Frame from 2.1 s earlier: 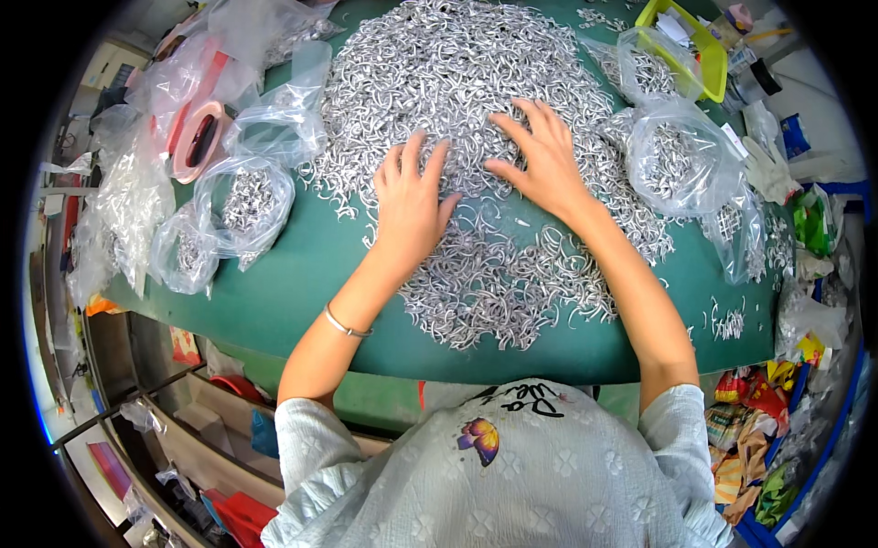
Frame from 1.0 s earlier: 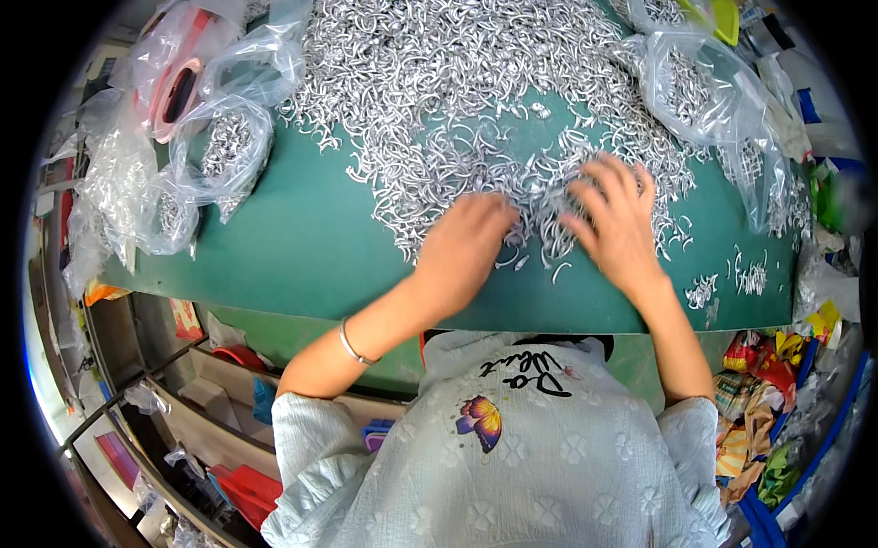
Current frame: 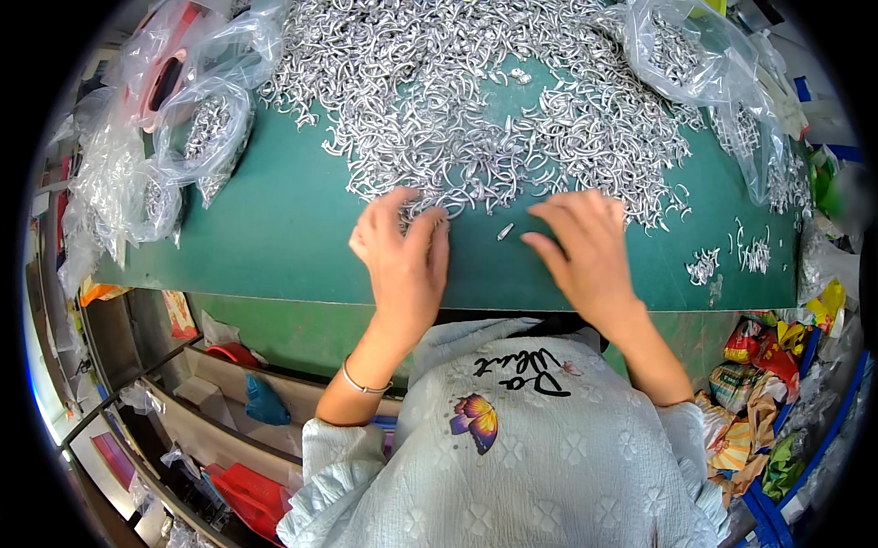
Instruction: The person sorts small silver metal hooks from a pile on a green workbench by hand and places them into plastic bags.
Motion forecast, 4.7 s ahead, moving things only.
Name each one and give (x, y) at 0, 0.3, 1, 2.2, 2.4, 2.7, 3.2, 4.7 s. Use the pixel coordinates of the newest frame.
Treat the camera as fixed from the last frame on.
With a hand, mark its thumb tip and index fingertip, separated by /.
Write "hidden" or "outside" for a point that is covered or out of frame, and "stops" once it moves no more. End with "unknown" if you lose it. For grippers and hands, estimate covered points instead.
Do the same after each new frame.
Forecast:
large pile of silver hooks: (460, 79) (458, 76) (475, 75) (473, 59) stops
left hand: (439, 229)/(443, 212) (481, 275)/(484, 245) (484, 213)/(502, 181) (523, 270)/(543, 255) (524, 270)/(549, 253) (506, 225)/(524, 211) (606, 274)/(626, 253) (587, 297)/(606, 273)
right hand: (530, 238)/(536, 221) (548, 249)/(555, 240) (584, 249)/(590, 228) (675, 234)/(689, 232) (655, 223)/(672, 216) (635, 246)/(648, 240) (642, 239)/(650, 232) (634, 265)/(635, 248)

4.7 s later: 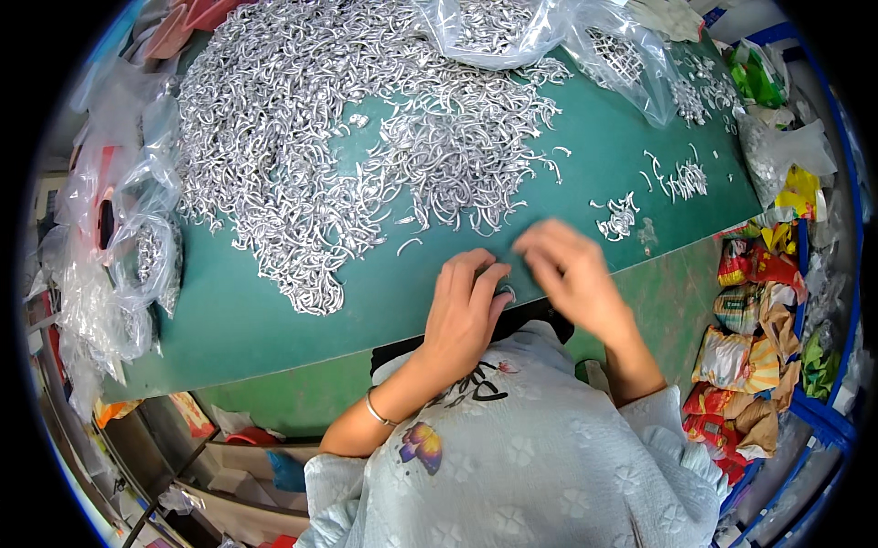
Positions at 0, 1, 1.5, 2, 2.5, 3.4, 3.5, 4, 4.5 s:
large pile of silver hooks: (336, 112) (336, 112) (336, 112) (336, 112) (336, 112) (331, 117) (337, 116) (323, 130) (323, 130)
small bunch of silver hooks: hidden hidden hidden (492, 282) (466, 327) (234, 305) (235, 310) (225, 313) (225, 313)
left hand: (504, 295)/(510, 266) (507, 280)/(519, 251) (533, 299)/(537, 257) (475, 329)/(502, 334) (463, 301)/(494, 298) (242, 288)/(235, 297) (241, 293)/(232, 298) (322, 303)/(307, 285) (347, 319)/(339, 307)
right hand: (538, 247)/(531, 231) (574, 173)/(570, 168) (561, 173)/(560, 162) (511, 298)/(510, 245) (487, 356)/(471, 344) (383, 265)/(368, 262) (412, 223)/(392, 221) (349, 250)/(328, 239) (371, 270)/(363, 256)

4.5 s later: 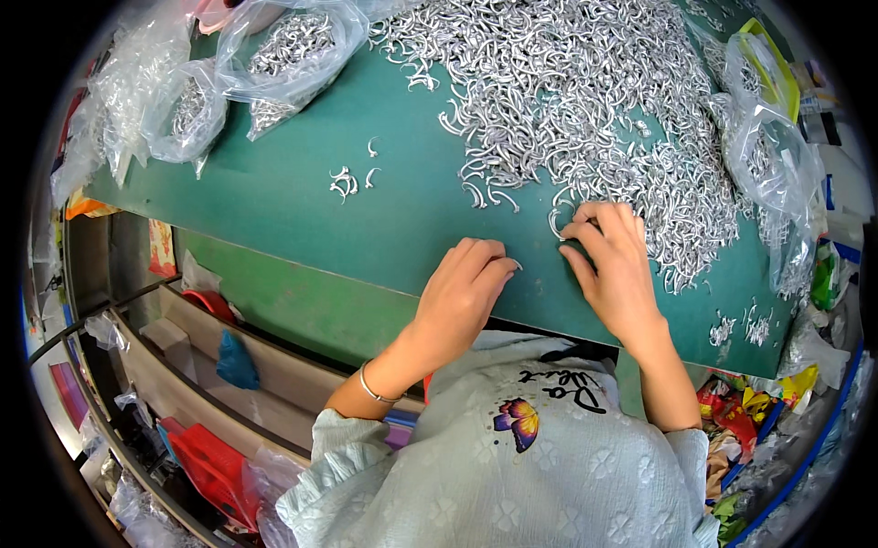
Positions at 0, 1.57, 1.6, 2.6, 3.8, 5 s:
few curved silver hooks: hidden hidden hidden hidden (455, 243) (390, 218)
left hand: (503, 278)/(512, 263) (527, 301)/(536, 289) (528, 302)/(537, 290) (492, 271)/(503, 252) (461, 268)/(462, 238) (478, 243)/(490, 211)
right hand: (565, 251)/(571, 235) (544, 252)/(550, 240) (538, 255)/(544, 244) (548, 205)/(550, 199) (526, 203)/(530, 196) (550, 223)/(549, 198)

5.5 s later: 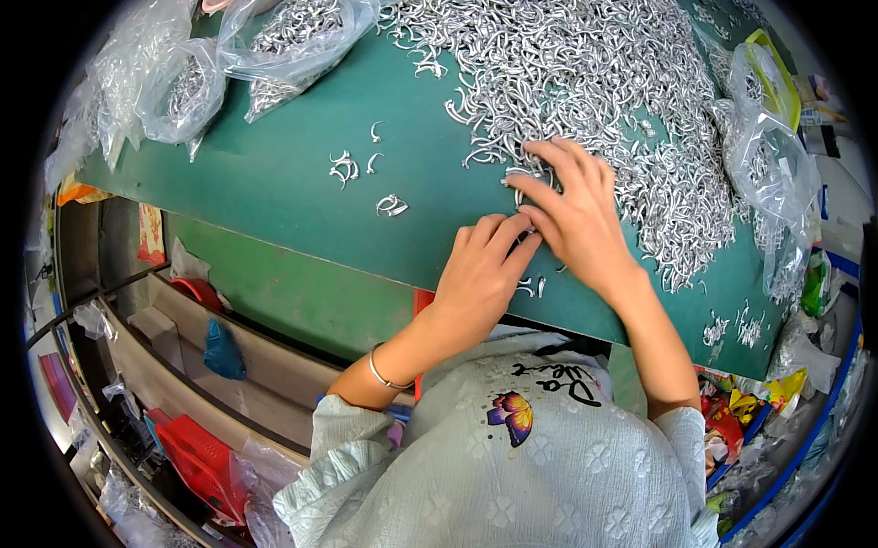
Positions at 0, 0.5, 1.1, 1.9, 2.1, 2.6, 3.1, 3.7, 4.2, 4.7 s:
left hand: (510, 269)/(532, 233) (515, 269)/(529, 249) (490, 261)/(524, 224) (414, 232)/(430, 204) (458, 212)/(471, 177) (476, 191)/(486, 172) (430, 206)/(436, 194) (421, 200)/(428, 184) (413, 211)/(417, 196) (409, 216)/(406, 187)
right hand: (537, 209)/(523, 181) (604, 207)/(605, 191) (557, 208)/(563, 199) (546, 212)/(544, 181) (500, 170)/(494, 144) (560, 165)/(566, 150) (525, 230)/(528, 215) (492, 201)/(491, 180) (499, 150)/(506, 138) (516, 167)/(522, 153)

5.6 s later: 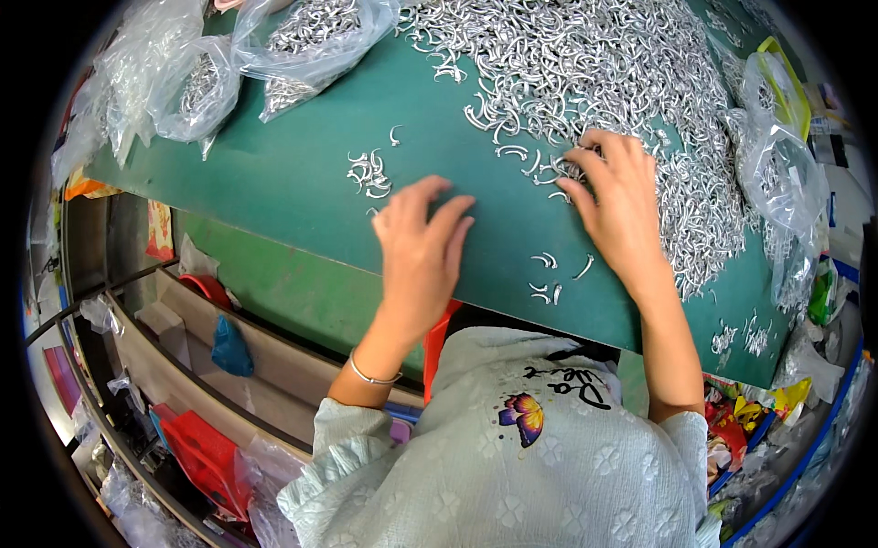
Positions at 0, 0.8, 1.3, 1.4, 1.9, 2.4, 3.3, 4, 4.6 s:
left hand: (464, 224)/(467, 200) (501, 192)/(507, 180) (529, 263)/(542, 243) (516, 244)/(528, 222) (529, 258)/(545, 236) (551, 313)/(575, 282) (539, 298)/(555, 268) (533, 287)/(546, 262) (534, 292)/(547, 268)
right hand: (569, 176)/(572, 158) (557, 242)/(561, 235) (569, 221)/(575, 211) (555, 263)/(556, 253) (556, 277)/(559, 266) (623, 194)/(622, 173) (603, 194)/(612, 193) (614, 212)/(620, 197) (611, 217)/(614, 203)

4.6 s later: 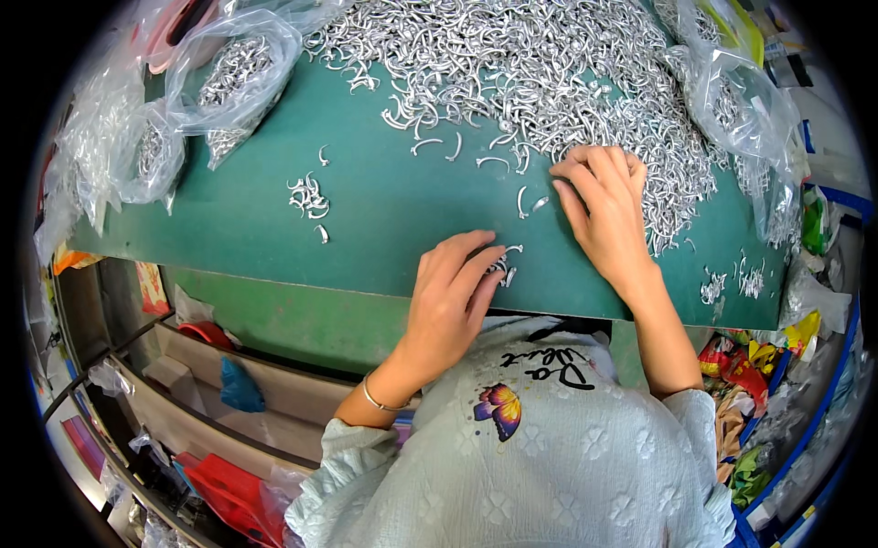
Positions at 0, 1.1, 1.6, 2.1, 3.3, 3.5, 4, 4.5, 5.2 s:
large pile of silver hooks: (543, 74) (543, 74) (543, 74) (543, 74) (543, 74) (543, 74) (537, 58) (532, 55) (521, 57)
left hand: (493, 276)/(498, 250) (491, 273)/(496, 245) (494, 268)/(497, 238) (487, 265)/(489, 237) (443, 236)/(464, 208) (394, 228)/(401, 195) (362, 217)/(358, 194) (394, 207)/(385, 175) (414, 220)/(403, 187)
right hand: (558, 184)/(556, 169) (557, 191)/(552, 177) (520, 175)/(523, 162) (518, 169)/(517, 151) (505, 166)/(497, 147) (508, 168)/(501, 147) (428, 144)/(411, 113) (508, 131)/(500, 115) (455, 172)/(455, 162)

